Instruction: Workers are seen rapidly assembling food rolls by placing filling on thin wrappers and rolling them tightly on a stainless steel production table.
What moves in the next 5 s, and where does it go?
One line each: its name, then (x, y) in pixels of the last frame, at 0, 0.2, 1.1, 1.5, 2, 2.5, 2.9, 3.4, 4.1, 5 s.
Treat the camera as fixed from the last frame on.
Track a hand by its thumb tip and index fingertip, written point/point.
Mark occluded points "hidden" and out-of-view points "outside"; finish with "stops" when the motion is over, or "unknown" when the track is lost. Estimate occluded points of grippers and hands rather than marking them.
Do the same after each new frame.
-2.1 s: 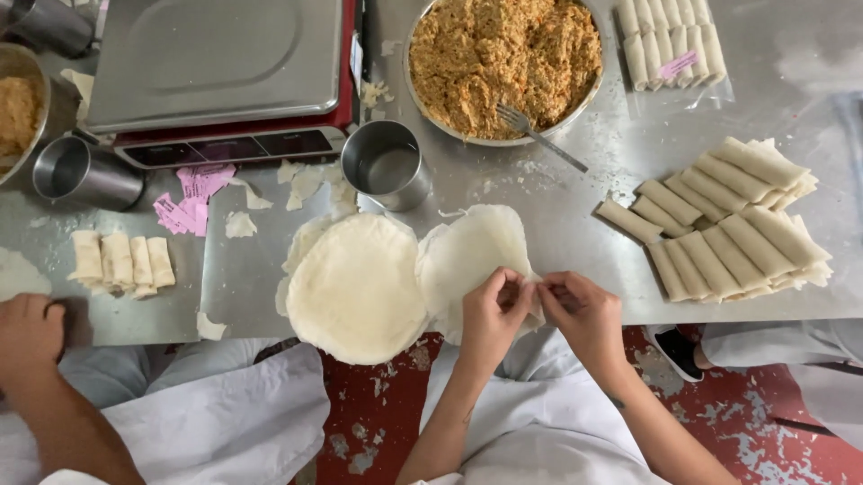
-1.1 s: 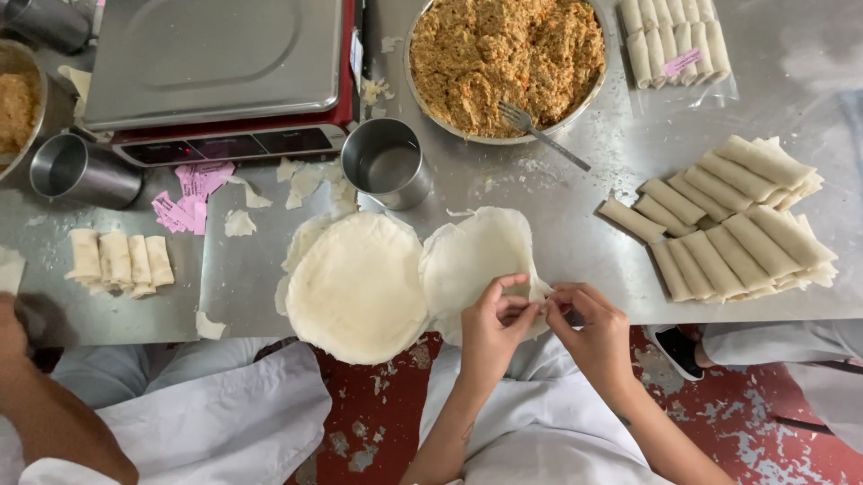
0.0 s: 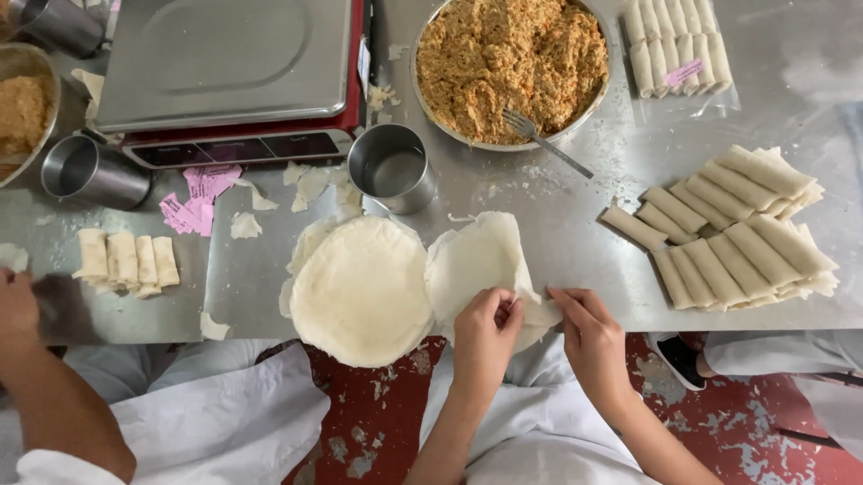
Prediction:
thin spring roll wrapper: (477, 269) (477, 268) (487, 268) (488, 267) (512, 281) (523, 287) (534, 293) (536, 298) (519, 291) (485, 261)
thin spring roll wrapper: hidden hidden hidden hidden hidden hidden hidden hidden (546, 291) (557, 270)
left hand: (519, 304)/(516, 311) (523, 302)/(518, 311) (530, 295)/(524, 287) (505, 300)/(502, 295) (508, 275)/(505, 277) (529, 257)/(524, 264) (538, 254)/(531, 243) (535, 256)/(530, 252) (503, 249)/(498, 249) (467, 264)/(469, 262)
right hand: (570, 310)/(549, 293) (548, 307)/(547, 284) (536, 290)/(544, 278) (555, 288)/(558, 283) (558, 276)/(556, 270) (545, 258)/(553, 251) (546, 257)/(552, 231) (548, 255)/(548, 243) (571, 261)/(569, 262) (574, 250)/(588, 245)

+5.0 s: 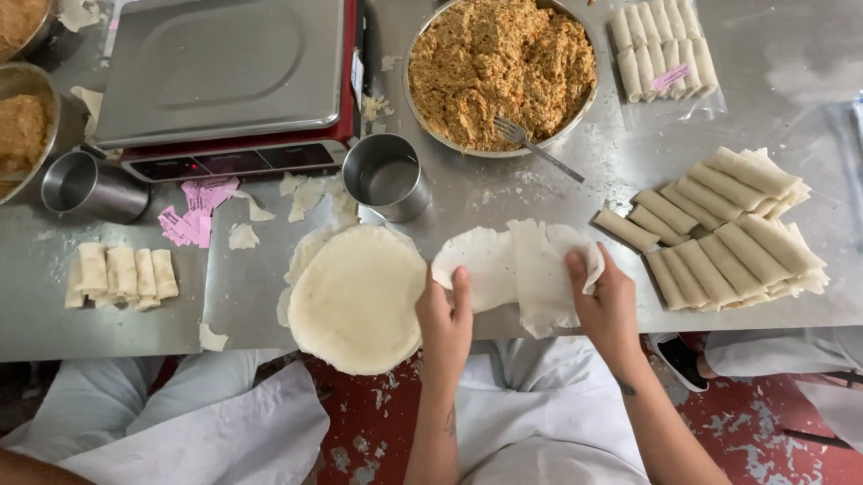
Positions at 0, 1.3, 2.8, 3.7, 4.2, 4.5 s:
thin spring roll wrapper: (480, 267) (307, 396) (514, 294) (521, 288) stops
thin spring roll wrapper: (553, 275) (359, 299) stops
metal fork: (537, 148) (537, 148) (537, 148) (537, 148) (527, 96) (511, 111)
left hand: (462, 270)/(465, 268) (69, 334)/(82, 342) (547, 371)/(545, 314) (540, 341)/(478, 272) (550, 321)/(520, 262) (552, 319)/(523, 263)
right hand: (567, 255)/(582, 249) (407, 304)/(415, 236) (349, 204)/(382, 202) (522, 272)/(509, 231) (556, 97)/(550, 100) (543, 112)/(516, 117)

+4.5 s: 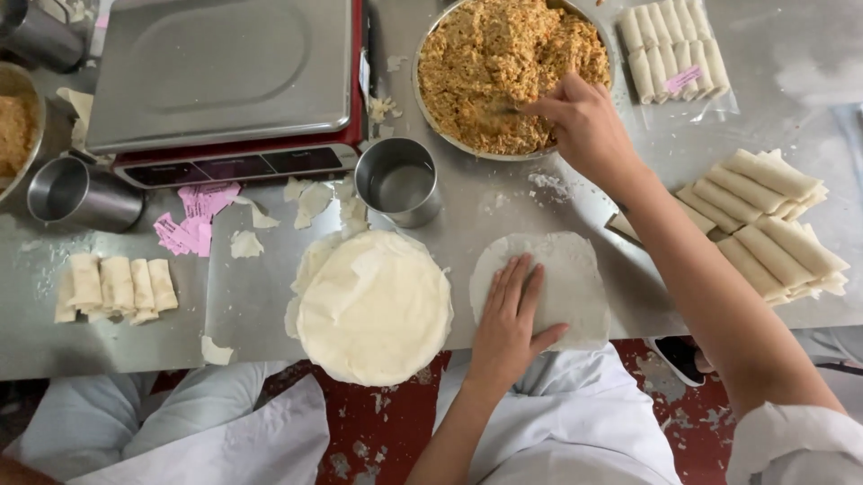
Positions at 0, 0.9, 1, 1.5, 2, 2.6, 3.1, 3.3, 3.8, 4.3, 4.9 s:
thin spring roll wrapper: (539, 291) (542, 288) (541, 287) (542, 291) (539, 295) (538, 293) (542, 275) (521, 270) (534, 276) stops
metal fork: (526, 109) (568, 134) (576, 149) (496, 140) (581, 296) (575, 311) (543, 142) (555, 153) stops
dollop of orange filling: hidden hidden (551, 148) (486, 141) (546, 316) (541, 321) hidden hidden hidden hidden hidden
left hand: (574, 323)/(542, 266) (573, 321)/(543, 268) (573, 321)/(544, 266) (573, 328)/(539, 266) (499, 347)/(501, 299) (521, 333)/(514, 291) (538, 291)/(528, 283) (547, 317)/(537, 288) (502, 299)/(510, 293) (512, 297)/(523, 291) (504, 309)/(497, 307)
right hand: (558, 111)/(530, 115) (582, 140)/(566, 131) (597, 164)/(577, 154) (495, 148)/(479, 140) (623, 312)/(605, 300) (590, 312)/(590, 311) (556, 168)/(531, 142) (560, 292)/(540, 246) (583, 288)/(561, 285) (565, 286)/(565, 287) (573, 300)/(594, 289)

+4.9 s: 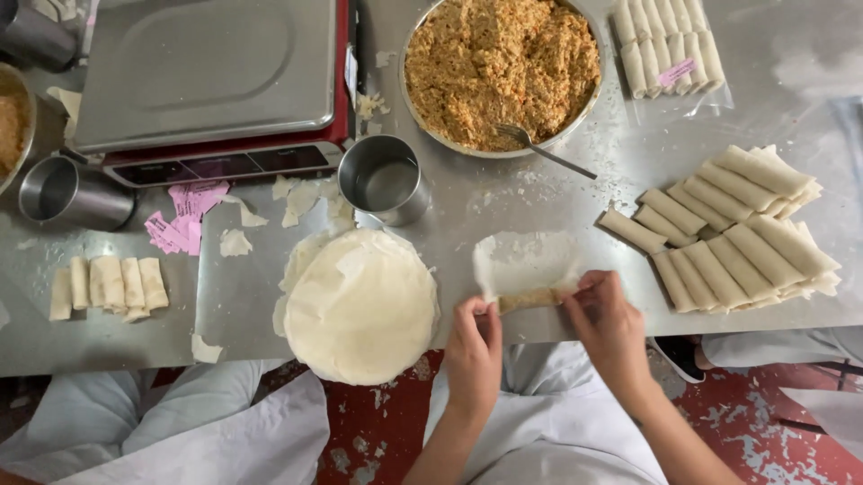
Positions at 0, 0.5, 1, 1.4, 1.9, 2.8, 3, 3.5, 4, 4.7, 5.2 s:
thin spring roll wrapper: (526, 276) (522, 267) (519, 263) (516, 259) (516, 242) (535, 306) (543, 320) (650, 223) stops
thin spring roll wrapper: (360, 303) (360, 303) (360, 303) (360, 303) (360, 303) (360, 303) (360, 303) (360, 303) (360, 303) (504, 386) (535, 292)
left hand: (493, 310)/(486, 308) (542, 316)/(523, 280) (512, 279)/(511, 265) (512, 269)/(508, 259) (499, 242)/(502, 233) (516, 319)/(521, 294) (519, 325)/(524, 306) (474, 314)/(471, 297) (383, 343)/(377, 327) (487, 404)/(473, 348) (489, 286)/(482, 242)
right hand: (565, 300)/(586, 289) (543, 311)/(530, 292) (539, 272)/(536, 262) (532, 264)/(532, 253) (530, 237)/(525, 234) (538, 320)/(536, 294) (548, 340)/(534, 300) (650, 234)/(676, 184) (647, 219)/(668, 179) (520, 346)/(515, 340) (567, 249)/(578, 256)

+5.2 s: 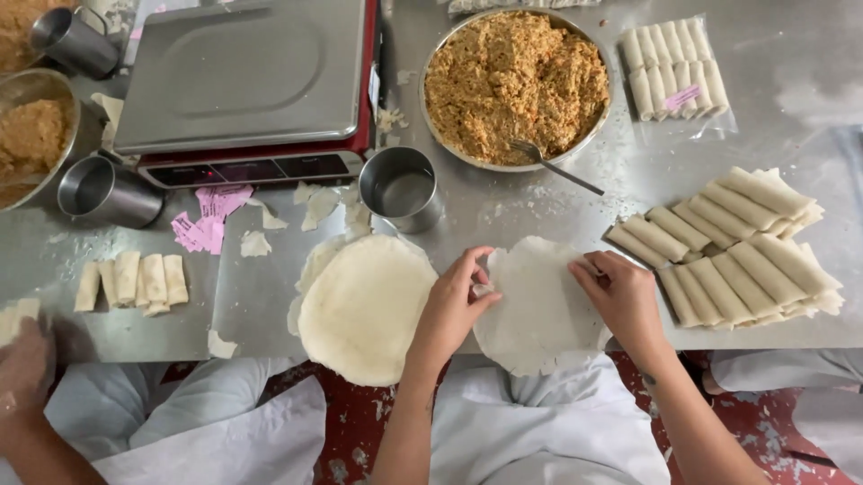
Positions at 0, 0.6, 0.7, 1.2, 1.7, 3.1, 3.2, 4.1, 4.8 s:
thin spring roll wrapper: (541, 304) (540, 300) (540, 300) (539, 302) (536, 302) (551, 388) (553, 380) (540, 300) (530, 296)
left hand: (496, 297)/(490, 255) (567, 342)/(546, 296) (576, 333)/(555, 291) (604, 331)/(589, 275) (599, 328)/(588, 268) (533, 393)/(538, 330) (518, 358)/(513, 318) (539, 301)/(498, 262) (549, 339)/(485, 282)
right hand: (573, 264)/(583, 272) (607, 259)/(600, 245) (606, 255)/(599, 245) (602, 272)/(602, 264) (658, 322)/(652, 311) (558, 372)/(532, 371) (575, 334)/(554, 322) (366, 223)/(395, 210) (529, 263)/(500, 236)

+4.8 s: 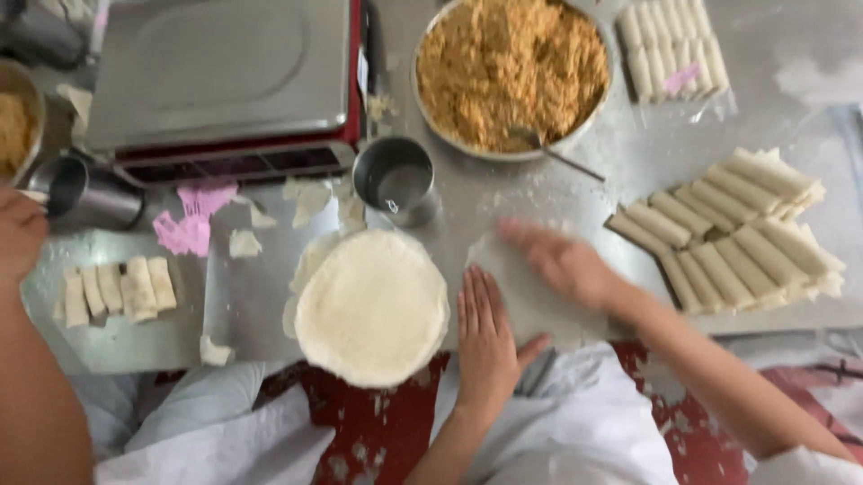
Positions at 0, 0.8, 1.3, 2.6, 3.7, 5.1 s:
thin spring roll wrapper: (535, 290) (539, 287) (541, 291) (539, 292) (537, 294) (529, 269)
metal fork: (554, 154) (554, 154) (545, 86) (583, 316) (579, 207) (548, 152)
dollop of orange filling: hidden hidden hidden (548, 320) (546, 319) (531, 297)
left hand: (553, 333)/(489, 276) (559, 289)/(538, 247) (564, 293)/(536, 246) (514, 356)/(510, 299) (523, 346)/(509, 295) (504, 297)/(513, 288)
right hand: (536, 256)/(504, 229) (551, 217)/(540, 195) (556, 91)/(561, 89) (596, 318)/(594, 310) (596, 210)/(600, 202) (578, 287)/(560, 281)

